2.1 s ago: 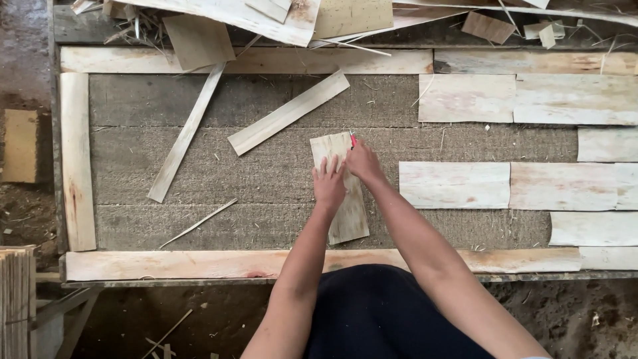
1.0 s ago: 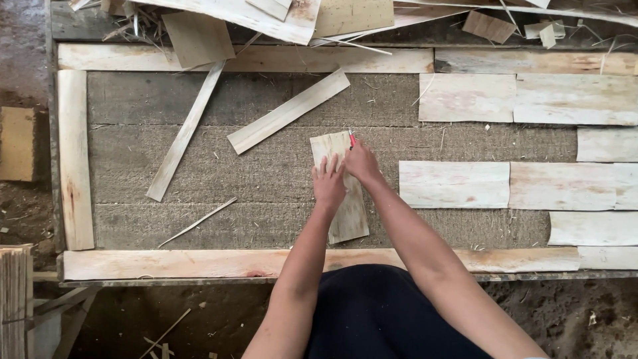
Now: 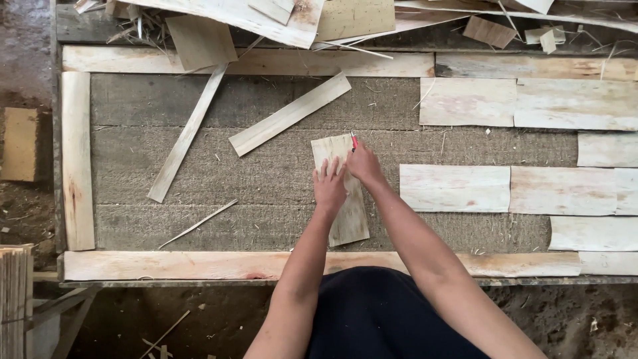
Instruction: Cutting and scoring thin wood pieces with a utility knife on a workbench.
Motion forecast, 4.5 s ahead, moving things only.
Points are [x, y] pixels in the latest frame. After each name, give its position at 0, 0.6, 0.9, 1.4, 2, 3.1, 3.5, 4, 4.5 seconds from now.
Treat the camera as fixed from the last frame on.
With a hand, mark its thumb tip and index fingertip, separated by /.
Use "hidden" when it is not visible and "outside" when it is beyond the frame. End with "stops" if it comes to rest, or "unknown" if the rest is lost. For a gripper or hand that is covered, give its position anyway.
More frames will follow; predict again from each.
red utility knife: [356, 146] [355, 145] [356, 146] [356, 149] [357, 162] [364, 193] [367, 209] [373, 232] [378, 211]
right hand: [346, 155]/[355, 154] [345, 157]/[356, 152] [347, 156]/[357, 152] [344, 163]/[353, 161] [348, 171]/[355, 172] [353, 205]/[361, 204] [359, 219]/[364, 218] [365, 245]/[369, 248] [369, 220]/[373, 219]

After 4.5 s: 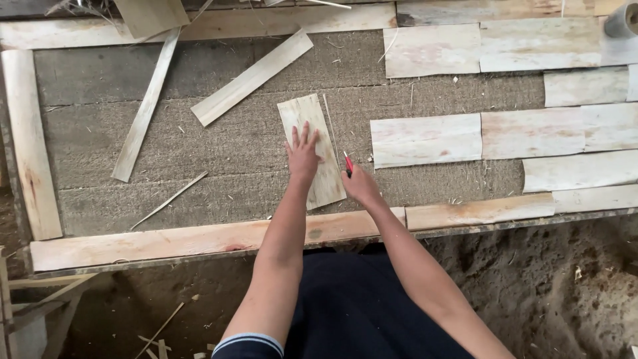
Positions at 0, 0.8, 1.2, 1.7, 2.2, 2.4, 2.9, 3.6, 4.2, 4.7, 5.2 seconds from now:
red utility knife: [350, 167] [339, 147] [344, 132] [321, 106] [327, 108] [323, 111] [326, 108] [322, 115] [329, 138] [331, 141] [337, 157]
thin straight wood sliver: [332, 130] [332, 130] [339, 117] [348, 128] stops
right hand: [340, 176]/[346, 177] [329, 156]/[337, 160] [333, 144]/[340, 149] [314, 112]/[322, 115] [317, 117]/[325, 121] [313, 121]/[322, 125] [316, 117]/[325, 124] [314, 125]/[321, 132] [318, 149]/[326, 154] [322, 152]/[328, 155] [328, 168]/[333, 177]

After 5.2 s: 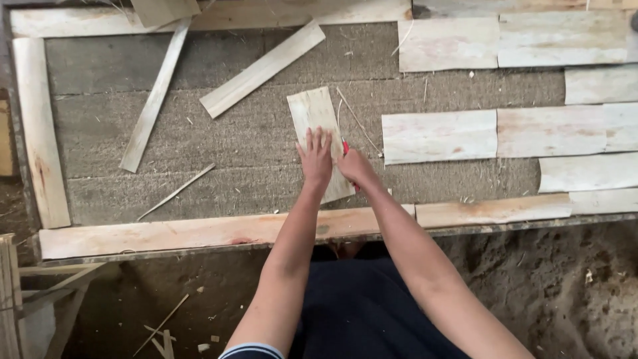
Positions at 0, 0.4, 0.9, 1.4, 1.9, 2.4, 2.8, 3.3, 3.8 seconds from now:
red utility knife: [346, 151] [360, 150] [347, 130] [339, 128] [343, 143] [347, 151] [347, 158] [350, 165] [353, 175]
left hand: [330, 163]/[329, 134] [335, 171]/[333, 140] [336, 171]/[333, 140] [338, 171]/[333, 139] [335, 171]/[332, 141] [336, 173]/[336, 148] [337, 176]/[336, 146] [339, 182]/[339, 153] [339, 185]/[338, 156]
right hand: [337, 161]/[341, 171] [349, 159]/[354, 165] [336, 140]/[342, 145] [328, 141]/[334, 144] [332, 152]/[339, 154] [335, 163]/[341, 168] [339, 168]/[344, 171] [339, 177]/[343, 178] [344, 186]/[349, 188]

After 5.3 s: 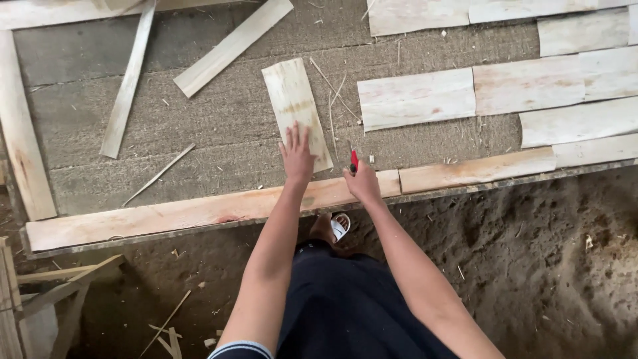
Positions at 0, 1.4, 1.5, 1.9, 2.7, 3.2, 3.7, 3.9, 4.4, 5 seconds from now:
wide pale wood veneer piece: [297, 117] [246, 108] [243, 107] [243, 95] [220, 107] [232, 93] [260, 103] [265, 101] [253, 91] [274, 109]
red utility knife: [354, 162] [327, 111] [338, 100] [346, 91] [285, 110] [258, 72] [291, 78] [301, 74] [312, 96] [313, 108]
thin straight wood sliver: [335, 91] [335, 91] [326, 82] [338, 77] [261, 91] [266, 40] stops
left hand: [317, 159]/[308, 126] [248, 142]/[242, 135] [246, 141]/[239, 133] [245, 130]/[238, 124] [228, 138]/[221, 134] [239, 132]/[231, 128] [232, 134]/[242, 135] [245, 126]/[229, 100] [238, 82]/[239, 85] [255, 95]/[234, 82]
right hand: [341, 171]/[349, 175] [311, 123]/[320, 117] [321, 113]/[333, 106] [335, 105]/[341, 105] [281, 128]/[288, 128] [240, 84]/[257, 87] [269, 89]/[283, 89] [277, 82]/[294, 82] [286, 105]/[296, 100] [294, 115]/[300, 113]

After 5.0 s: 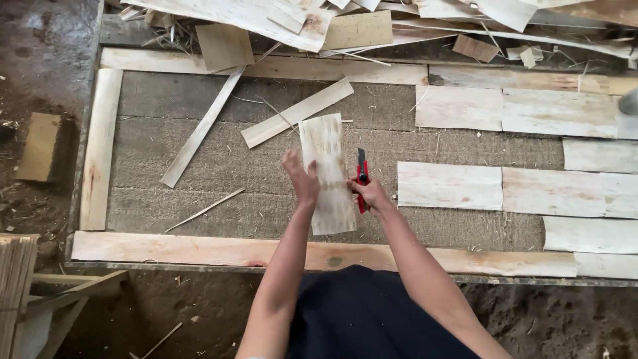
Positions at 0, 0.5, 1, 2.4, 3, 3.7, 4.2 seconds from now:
red utility knife: [362, 179] [358, 177] [360, 178] [344, 129] [348, 164] [348, 159] [352, 182]
left hand: [315, 160]/[300, 147] [321, 163]/[316, 160] [334, 179]/[331, 150] [339, 172]/[339, 137] [339, 173]/[338, 139] [338, 180]/[341, 153] [342, 183]/[341, 153]
right hand: [345, 182]/[349, 181] [340, 181]/[347, 180] [346, 185]/[348, 183] [332, 139]/[344, 139] [341, 173]/[350, 174] [339, 167]/[348, 168] [346, 191]/[353, 191]

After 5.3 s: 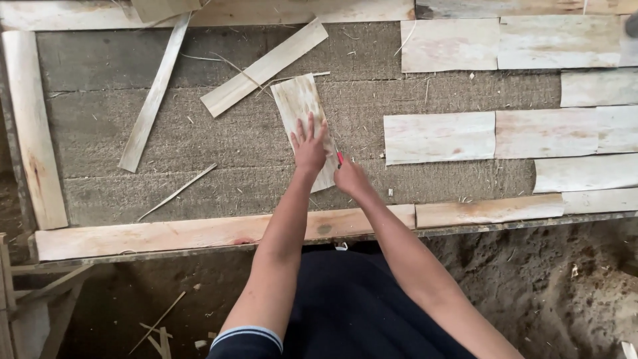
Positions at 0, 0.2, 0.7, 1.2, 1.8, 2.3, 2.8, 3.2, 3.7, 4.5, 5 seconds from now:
wide pale wood veneer piece: [306, 133] [307, 133] [308, 131] [310, 131] [302, 138] [372, 172] [407, 138] [354, 130] [332, 119] stops
red utility knife: [340, 161] [342, 167] [350, 186] [359, 206] [383, 197] [474, 167] [478, 151] [416, 168] [371, 158] [361, 96] [347, 72]
left hand: [330, 155]/[326, 121] [329, 154]/[326, 121] [329, 153]/[326, 120] [343, 168]/[332, 136] [320, 191]/[318, 171] [296, 183]/[299, 177] [350, 154]/[337, 151] [350, 136]/[328, 124] [330, 138]/[321, 110] [335, 128]/[338, 103] [337, 129]/[337, 102]
right hand: [331, 175]/[339, 167] [333, 183]/[341, 178] [342, 194]/[349, 188] [349, 215]/[354, 217] [374, 192]/[371, 199] [452, 162]/[456, 156] [457, 150]/[464, 151] [398, 166]/[401, 162] [358, 164]/[361, 159] [353, 102]/[361, 108] [341, 84]/[350, 84]

